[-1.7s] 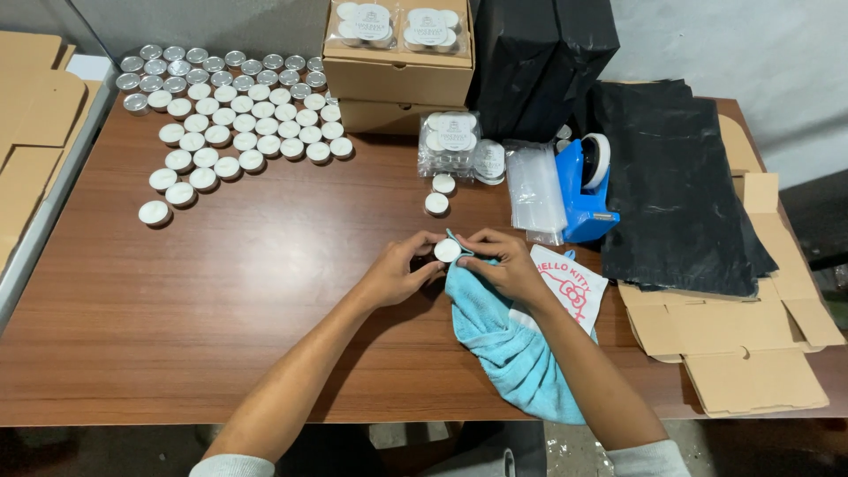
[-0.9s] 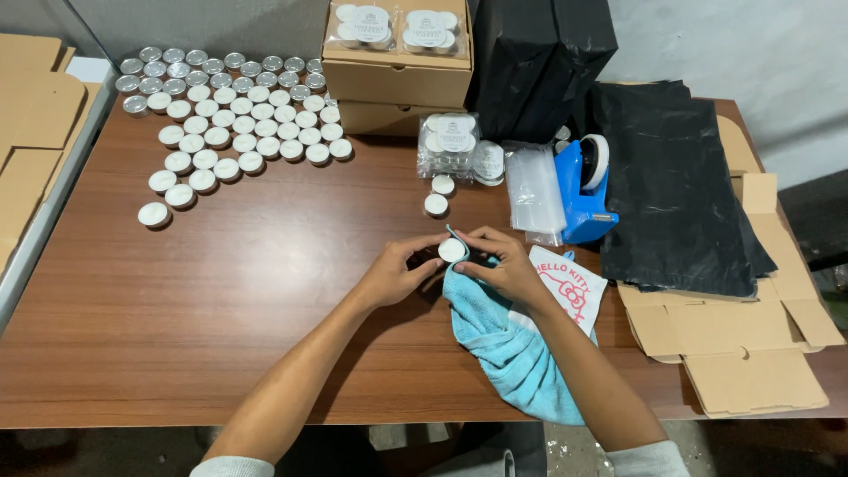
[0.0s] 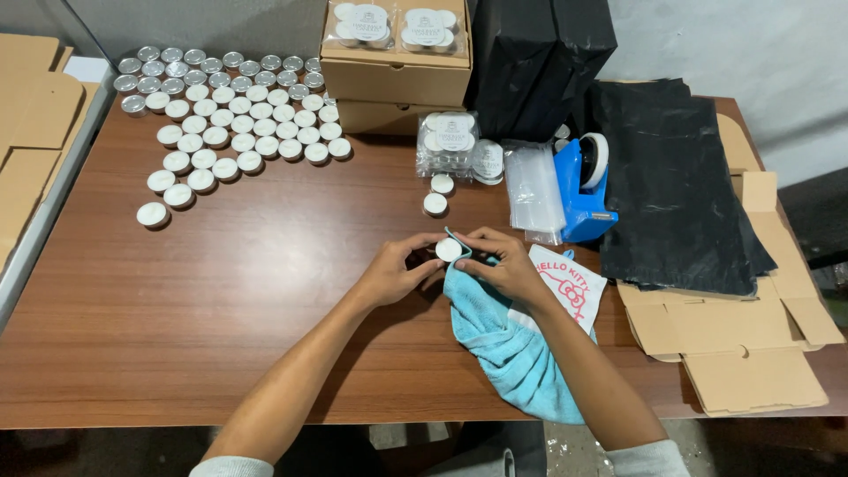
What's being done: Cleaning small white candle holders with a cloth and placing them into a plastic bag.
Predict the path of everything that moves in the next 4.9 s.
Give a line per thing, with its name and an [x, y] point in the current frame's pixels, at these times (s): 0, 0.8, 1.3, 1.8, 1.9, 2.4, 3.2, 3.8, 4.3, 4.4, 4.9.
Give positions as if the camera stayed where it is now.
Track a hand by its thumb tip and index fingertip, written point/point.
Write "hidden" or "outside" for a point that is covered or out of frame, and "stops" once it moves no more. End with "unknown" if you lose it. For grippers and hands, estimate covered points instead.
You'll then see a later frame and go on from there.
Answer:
white tealight candle: [448, 249] [448, 250] [445, 251] [440, 245] [441, 245] [467, 204] stops
white tealight candle: [152, 215] [152, 215] [152, 215] [152, 215] [152, 215] [152, 215] [152, 215] [190, 209] [432, 238] [443, 247] [444, 252]
left hand: [442, 263]/[447, 237] [445, 265]/[441, 239] [441, 266]/[440, 239] [433, 259]/[432, 235] [430, 260]/[427, 244] [440, 265]/[433, 248] [208, 184]/[136, 189] [199, 214]/[166, 216] [432, 257]/[429, 226] [443, 263]/[442, 235] [444, 269]/[443, 239]
right hand: [453, 265]/[451, 236] [457, 257]/[451, 236] [454, 256]/[448, 234] [466, 239]/[462, 224] [466, 240]/[462, 225] [467, 240]/[461, 227] [462, 243]/[456, 230] [461, 245]/[455, 230] [460, 246]/[455, 227] [456, 251]/[454, 227] [458, 265]/[447, 232]

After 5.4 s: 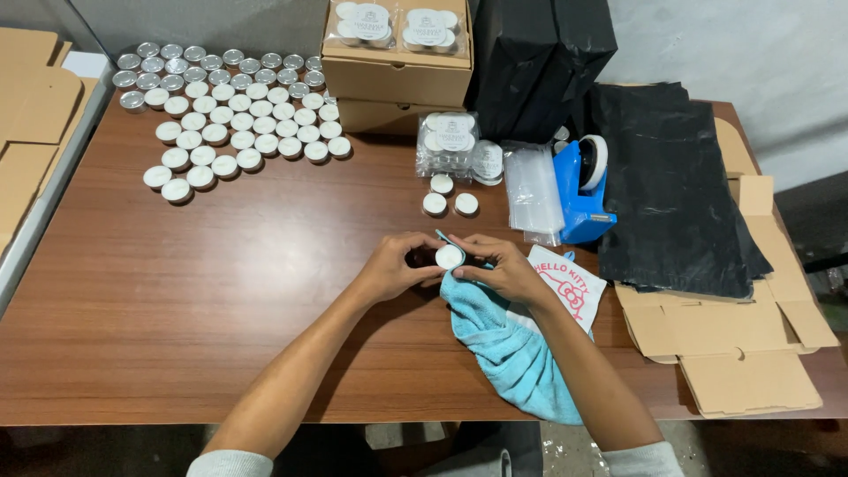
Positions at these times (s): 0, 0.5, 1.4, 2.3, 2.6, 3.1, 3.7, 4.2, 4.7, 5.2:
right hand: [453, 275]/[448, 237] [452, 267]/[449, 242] [451, 270]/[447, 241] [453, 268]/[451, 239] [459, 262]/[457, 242] [460, 263]/[455, 242] [451, 271]/[450, 238] [457, 264]/[453, 241] stops

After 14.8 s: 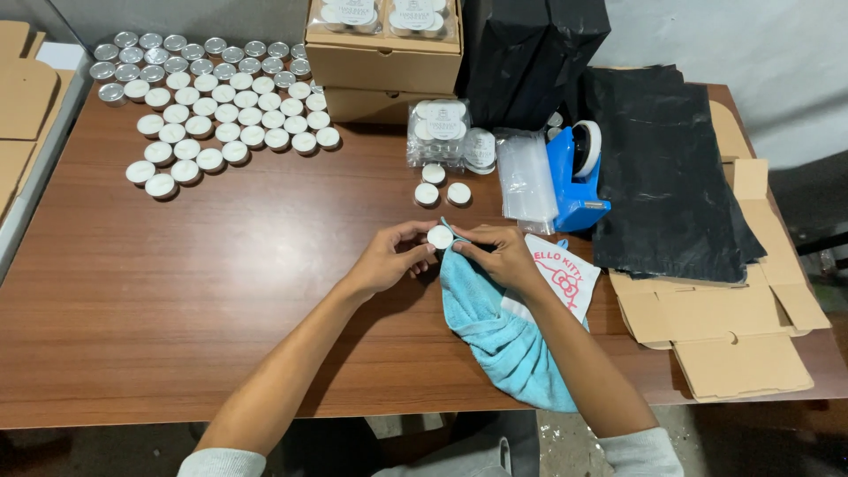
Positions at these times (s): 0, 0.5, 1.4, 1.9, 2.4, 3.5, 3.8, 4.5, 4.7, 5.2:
white tealight candle: [440, 237] [445, 238] [441, 234] [441, 237] [444, 235] [447, 236] [443, 240] [438, 239] [436, 240] [444, 206]
left hand: [432, 249]/[438, 228] [435, 248]/[441, 229] [431, 244]/[435, 225] [433, 249]/[440, 225] [438, 249]/[443, 222] [443, 253]/[442, 228] [437, 254]/[436, 232] [430, 259]/[423, 253] [442, 261]/[424, 265] [440, 255]/[434, 238]
right hand: [453, 248]/[449, 228] [445, 254]/[443, 220] [449, 247]/[448, 220] [454, 247]/[451, 229] [452, 245]/[447, 220] [457, 239]/[450, 220] [469, 228]/[463, 218] [466, 230]/[459, 217] [465, 229]/[458, 216] [464, 237]/[455, 226]

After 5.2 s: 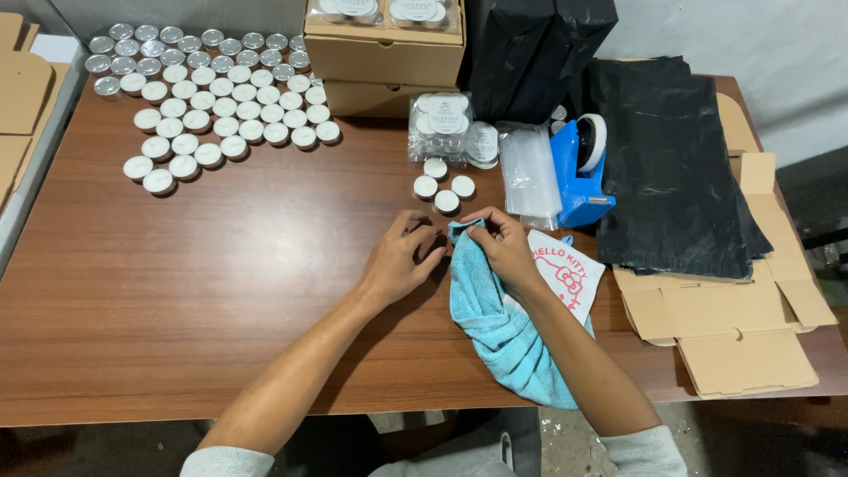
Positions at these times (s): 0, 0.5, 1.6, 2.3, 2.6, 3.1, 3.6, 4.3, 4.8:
turquoise Hello Kitty towel: [513, 321] [516, 326] [566, 321] [551, 331] stops
small clear plastic bag: hidden hidden hidden [532, 179] [532, 179] [535, 186] [538, 190] [540, 192] [577, 208]
left hand: [442, 250]/[435, 233] [411, 214]/[408, 206] [397, 209]/[398, 202] stops
right hand: [466, 232]/[457, 221] [498, 242]/[483, 227] [520, 350]/[527, 315] [555, 218]/[559, 217] [554, 223]/[551, 219] [549, 223]/[543, 219] [551, 224]/[545, 214] [549, 219]/[542, 202] [594, 201]/[607, 193]

